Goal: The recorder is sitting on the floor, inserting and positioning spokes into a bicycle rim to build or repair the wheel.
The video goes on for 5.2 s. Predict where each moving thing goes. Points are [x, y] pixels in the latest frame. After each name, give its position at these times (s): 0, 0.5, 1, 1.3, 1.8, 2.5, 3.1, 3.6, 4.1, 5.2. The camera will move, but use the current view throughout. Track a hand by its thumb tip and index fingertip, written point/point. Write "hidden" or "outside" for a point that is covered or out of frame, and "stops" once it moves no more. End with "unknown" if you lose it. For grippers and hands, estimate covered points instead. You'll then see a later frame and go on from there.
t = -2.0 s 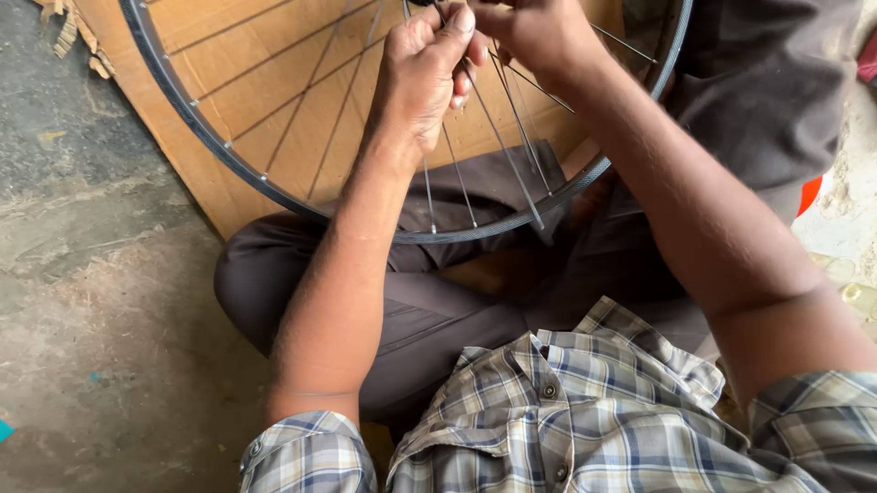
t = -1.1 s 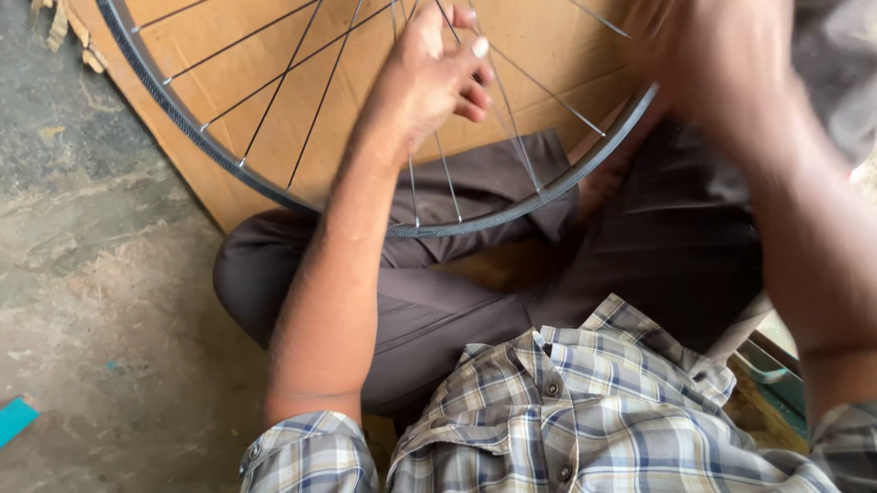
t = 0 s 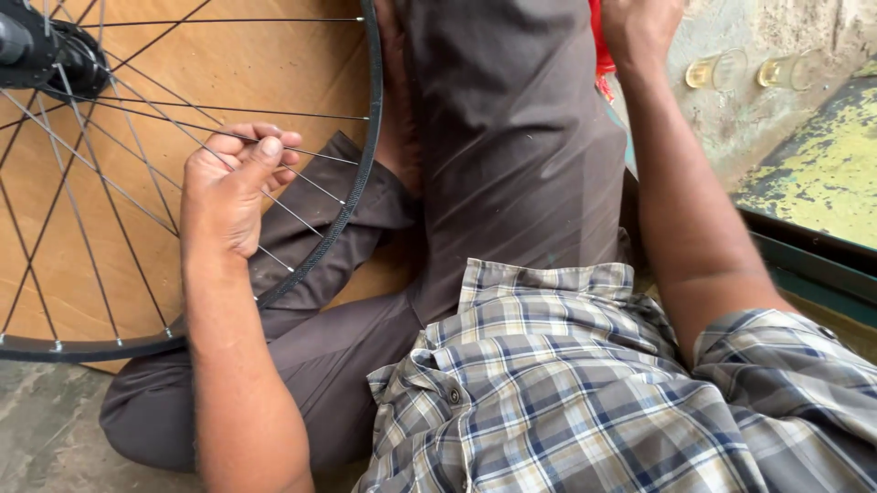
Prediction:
black spoked bicycle wheel: [151, 151] [114, 195] [117, 249] [117, 248] [123, 244] [131, 235] [149, 222] [144, 235] [132, 246] [70, 229]
left hand: [278, 141]/[272, 134] [328, 176]/[332, 165] [277, 173]/[266, 158] [266, 166]/[255, 151] [268, 164]/[258, 151] [266, 163]/[260, 150] [277, 157]/[260, 144] [283, 159]/[265, 144] [281, 163]/[266, 147] [284, 156]/[251, 151]

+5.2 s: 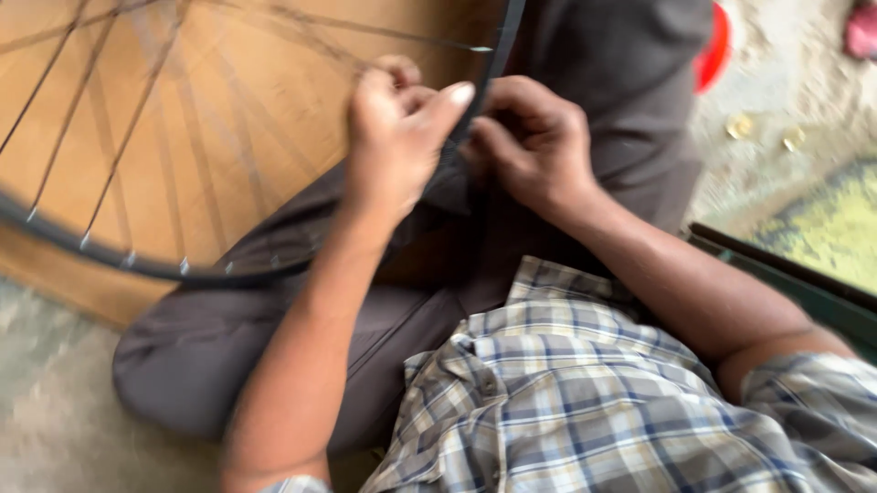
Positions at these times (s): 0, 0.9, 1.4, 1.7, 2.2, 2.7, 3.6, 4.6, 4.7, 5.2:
black spoked bicycle wheel: [226, 110] [271, 69] [232, 75] [212, 94] [257, 101] [252, 103] [253, 91] [201, 130] [198, 135] [185, 159]
round red plastic lid: [713, 48] [713, 48] [713, 48] [713, 48] [699, 76] [696, 81] [683, 78] stops
left hand: [456, 91]/[420, 78] [458, 94]/[417, 68] [452, 96]/[408, 69] [444, 106]/[408, 84] [452, 105]/[408, 76] [446, 119]/[409, 78] [449, 108]/[405, 80] [394, 155]/[390, 155] [400, 140]/[395, 135] [393, 124]/[373, 98]
right hand: [472, 118]/[473, 108] [473, 121]/[480, 106] [465, 126]/[471, 109] [673, 61]/[666, 67] [696, 99]/[704, 96] [702, 101]/[693, 92] [685, 105]/[685, 103] [694, 62]/[675, 56] [590, 116]/[578, 114] [440, 167]/[447, 169]

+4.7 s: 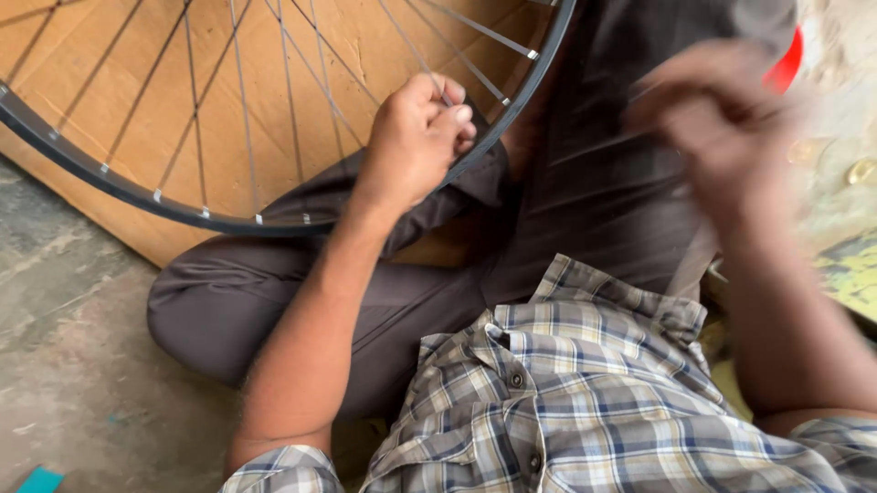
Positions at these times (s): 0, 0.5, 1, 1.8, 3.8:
black spoked bicycle wheel: [274, 82] [262, 103] [269, 104] [292, 101] [272, 127]
left hand: [466, 111]/[462, 105] [468, 91]/[451, 62] [472, 104]/[461, 86] [486, 106]/[471, 122] [263, 50]/[297, 81]
right hand: [674, 103]/[661, 99] [507, 141]/[514, 143] [501, 132]/[511, 124] [490, 142]/[493, 131] [332, 34]/[337, 40]

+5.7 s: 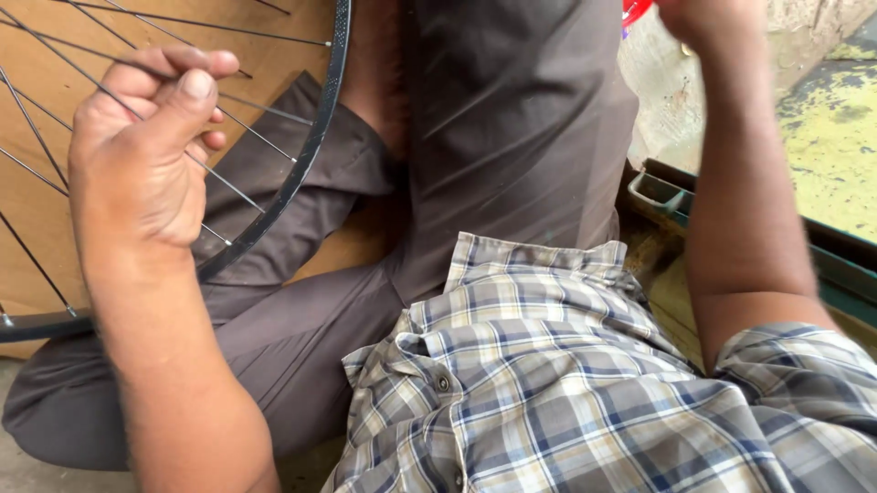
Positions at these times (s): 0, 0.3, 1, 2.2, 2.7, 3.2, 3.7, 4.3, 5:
black spoked bicycle wheel: [137, 137] [135, 133] [25, 227] [41, 221] [24, 218] outside outside outside outside
left hand: [200, 76]/[191, 61] [207, 75]/[200, 62] [255, 104]/[251, 102] [217, 97]/[194, 79] [236, 100]/[204, 81] [247, 91]/[207, 74] [248, 88]/[203, 79] [250, 85]/[191, 49] [253, 76]/[192, 50]

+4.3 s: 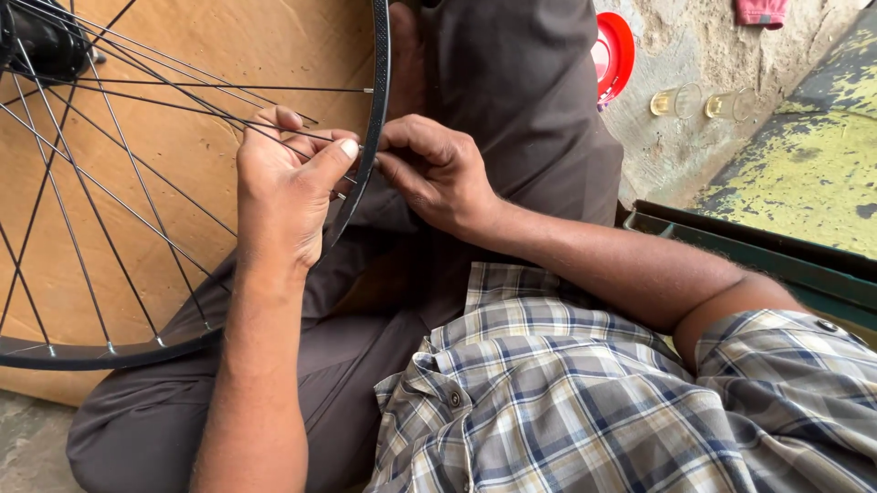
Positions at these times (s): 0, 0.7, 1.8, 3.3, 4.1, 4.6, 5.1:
black spoked bicycle wheel: [158, 157] [124, 149] [114, 97] [170, 119] [157, 123] [155, 128] [170, 132]
round red plastic lid: [611, 55] [611, 55] [611, 55] [616, 70] [595, 79] [613, 65] [607, 62]
right hand: [373, 161]/[374, 148] [370, 161]/[367, 147] [377, 158]/[374, 146] [596, 101]/[604, 100] [592, 107]/[598, 106] [638, 71]/[644, 63] [622, 78]/[622, 72]

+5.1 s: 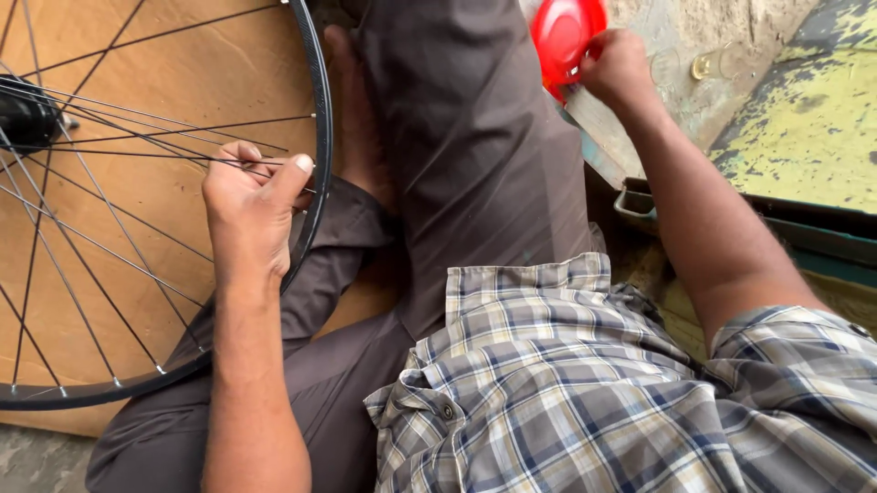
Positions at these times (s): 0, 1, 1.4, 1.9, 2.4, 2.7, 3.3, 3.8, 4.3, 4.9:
black spoked bicycle wheel: [123, 178] [71, 259] [81, 239] [110, 254] [117, 251] [109, 250] [101, 254] [135, 226] [126, 228] [103, 237]
round red plastic lid: [567, 38] [529, 45] stops
left hand: [302, 157]/[261, 146] [258, 232]/[231, 235] [286, 178]/[279, 176] [275, 166]/[264, 160] [276, 165]/[268, 161] [274, 165]/[265, 161] [273, 188]/[273, 190] [292, 177]/[296, 184] [293, 186]/[297, 189] [299, 193]/[300, 204]
right hand: [589, 52]/[588, 45] outside [336, 201]/[319, 202] [321, 197]/[327, 197] [311, 194]/[316, 188] [308, 201]/[309, 196] [310, 200]/[308, 196] [324, 200]/[323, 197] [318, 204]/[321, 204] [340, 259]/[327, 253]

